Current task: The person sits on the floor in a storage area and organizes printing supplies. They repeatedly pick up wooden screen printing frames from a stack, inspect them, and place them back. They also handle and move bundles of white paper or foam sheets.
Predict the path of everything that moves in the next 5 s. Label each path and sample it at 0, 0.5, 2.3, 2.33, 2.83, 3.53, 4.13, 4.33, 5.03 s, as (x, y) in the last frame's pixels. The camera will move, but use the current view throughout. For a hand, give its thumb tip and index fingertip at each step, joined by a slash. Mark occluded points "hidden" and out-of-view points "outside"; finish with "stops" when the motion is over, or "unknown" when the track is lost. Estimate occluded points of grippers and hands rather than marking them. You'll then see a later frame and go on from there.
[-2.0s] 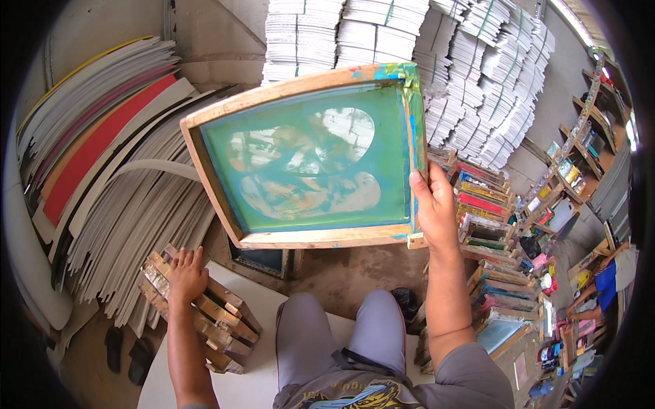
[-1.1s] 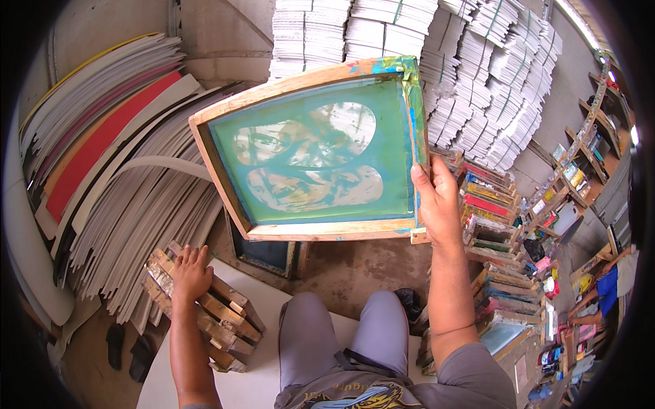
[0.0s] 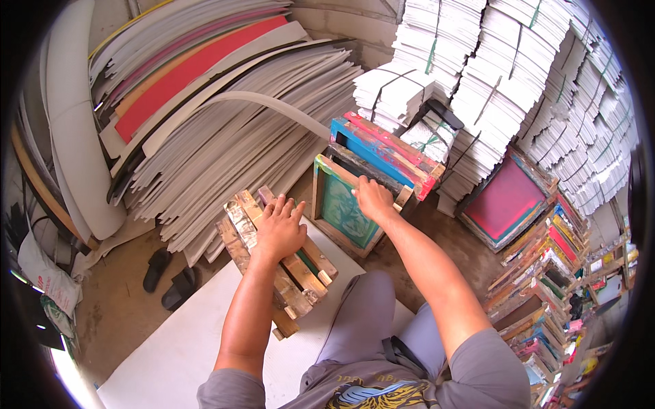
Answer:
wooden screen frame with green sole-pattern mesh: (348, 208) (358, 177) stops
plain green screen frame with pink edge: (313, 254) (320, 251) (408, 143) (408, 141) (417, 130) (336, 212) (334, 213) (347, 215) (347, 215)
wooden screen frame with dark green mesh: (299, 271) (299, 271) (299, 271) (299, 271) (299, 271) (299, 271) (299, 271) (293, 265) (272, 251)
left hand: (302, 226)/(300, 201) (309, 220)/(305, 198) (290, 224)/(287, 193) (289, 224)/(286, 193) (290, 225)/(286, 196) (294, 227)/(294, 204) (300, 219)/(297, 203) (300, 207)/(298, 196) (256, 235)/(246, 218)
right hand: (354, 191)/(364, 186) (309, 240)/(313, 224) (496, 178)/(501, 159) (499, 180)/(503, 159) (517, 198)/(520, 176) (348, 191)/(348, 172) (332, 202)/(336, 184) (286, 263)/(299, 234) (271, 281)/(280, 239)

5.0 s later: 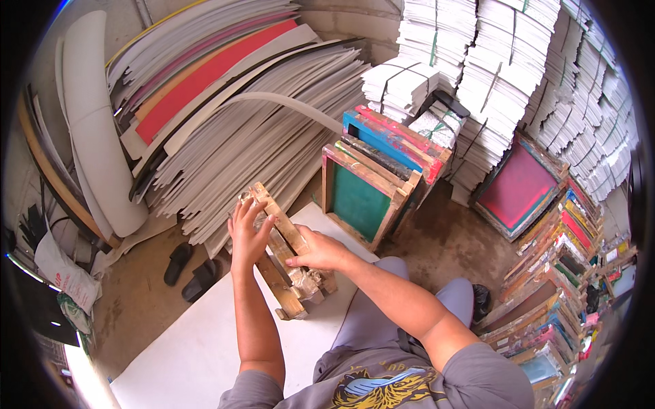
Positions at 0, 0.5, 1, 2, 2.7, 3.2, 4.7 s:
wooden screen frame with dark green mesh: (290, 235) (295, 226) (309, 227) (322, 246) (322, 246) (322, 246) hidden
left hand: (274, 220)/(265, 205) (294, 242)/(282, 218) (294, 298)/(304, 242) (335, 209)/(313, 217) (326, 231)/(321, 227) (329, 217)/(324, 209) (404, 117)/(392, 97)
right hand: (288, 264)/(297, 226) (297, 247)/(311, 222) (317, 244)/(325, 224) (355, 186)/(378, 162) (363, 188)/(367, 181) (373, 196)/(379, 179) (447, 120)/(464, 109)

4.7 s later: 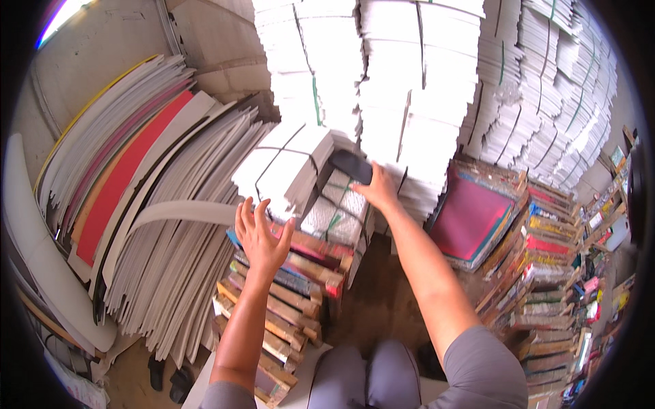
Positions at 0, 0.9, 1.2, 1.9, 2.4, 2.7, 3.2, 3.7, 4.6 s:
flat black phone-like object: (351, 166) outside outside hidden hidden hidden hidden hidden hidden
small white foam bundle with green tie: (337, 209) (337, 209) (337, 209) (345, 207) (345, 196) (358, 195) (398, 232) (394, 245) (417, 203)
tall white foam bundle with green tie: hidden hidden hidden hidden hidden (326, 158) (326, 158) (326, 158) (338, 197)
left hand: (287, 223)/(265, 204) (300, 187)/(272, 175) (281, 186)/(251, 179) (293, 202)/(277, 188) (337, 262)/(301, 227) (333, 271)/(304, 244) (328, 277)/(306, 264) (325, 282)/(303, 268) (322, 284)/(301, 272)
right hand: (354, 185)/(375, 160) outside outside (343, 212)/(366, 215) (347, 213)/(361, 209) (368, 220)/(384, 212) (407, 264)/(420, 248) (402, 280)/(411, 264) (341, 247)/(363, 252)

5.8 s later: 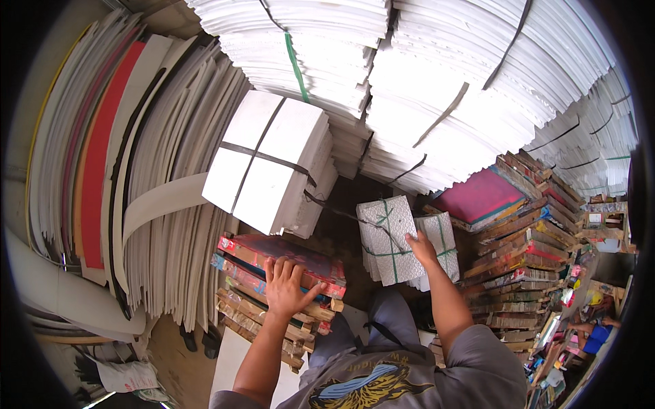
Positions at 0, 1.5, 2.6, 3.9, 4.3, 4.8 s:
tall white foam bundle with green tie: (390, 238) (387, 272) (388, 239) (366, 207) (369, 201) (362, 201)
smooth white foam bundle with black strap: (264, 158) (346, 195) (468, 255) stops
right hand: (408, 235)/(414, 233) (386, 215)/(387, 178) (394, 227)/(411, 215) (399, 229)/(409, 232) (395, 217)/(407, 207) (404, 218)/(391, 214)

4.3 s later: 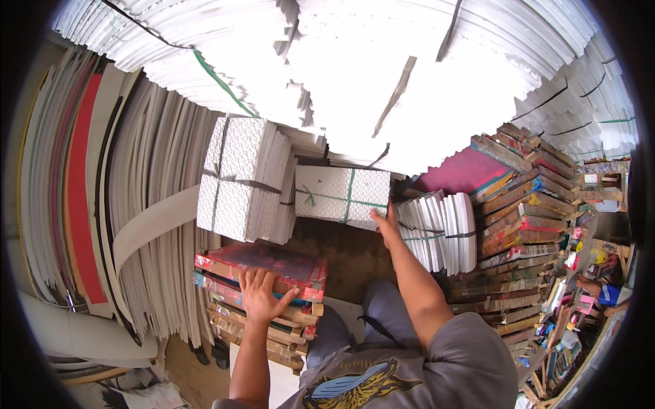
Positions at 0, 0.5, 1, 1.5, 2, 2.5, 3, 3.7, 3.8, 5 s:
small white foam bundle with green tie: (423, 232) (423, 232) (423, 232) (423, 232) (426, 233) (420, 242) stops
tall white foam bundle with green tie: (342, 195) (338, 194) (340, 195) (336, 209) (340, 211) (340, 211) (338, 210) (342, 213) stops
left hand: (298, 289)/(278, 279) (298, 291)/(277, 280) (298, 288)/(278, 277) (299, 287)/(278, 276) (298, 282)/(277, 270) (296, 282)/(272, 271) (298, 277)/(275, 266) (299, 276)/(280, 266) stops
right hand: (372, 207)/(385, 193) (385, 204)/(372, 201) (391, 207)/(383, 211) (329, 231)/(347, 202) (400, 200)/(397, 195) (381, 238)/(384, 233) (366, 189)/(370, 179) (359, 216)/(362, 201) (360, 217)/(362, 202) (353, 245)/(348, 230)

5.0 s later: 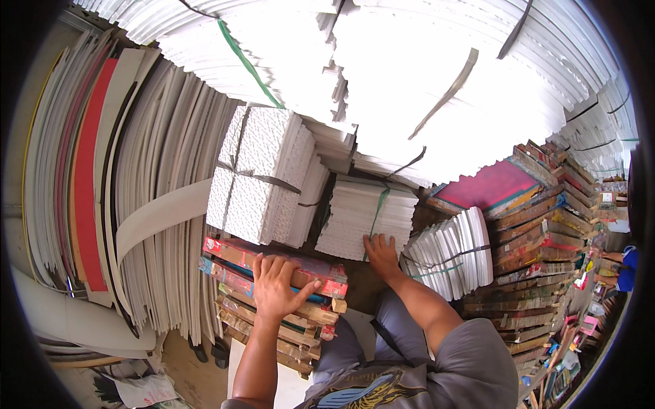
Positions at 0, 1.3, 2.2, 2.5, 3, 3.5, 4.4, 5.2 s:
tall white foam bundle with green tie: (366, 218) (368, 216) (368, 208) (363, 219) (352, 201) (364, 196) (363, 195) (374, 213)
left hand: (318, 281)/(297, 269) (319, 279)/(296, 266) (320, 276)/(299, 265) (322, 276)/(299, 266) (322, 276)/(299, 265) (321, 276)/(300, 264) (320, 279)/(295, 265) (312, 268)/(292, 259)
right hand: (370, 252)/(367, 236) (353, 246)/(360, 227) (363, 249)/(368, 245) (376, 238)/(385, 229) (378, 192)/(382, 176) (352, 233)/(340, 218) (359, 244)/(353, 232) (476, 235)/(486, 235)

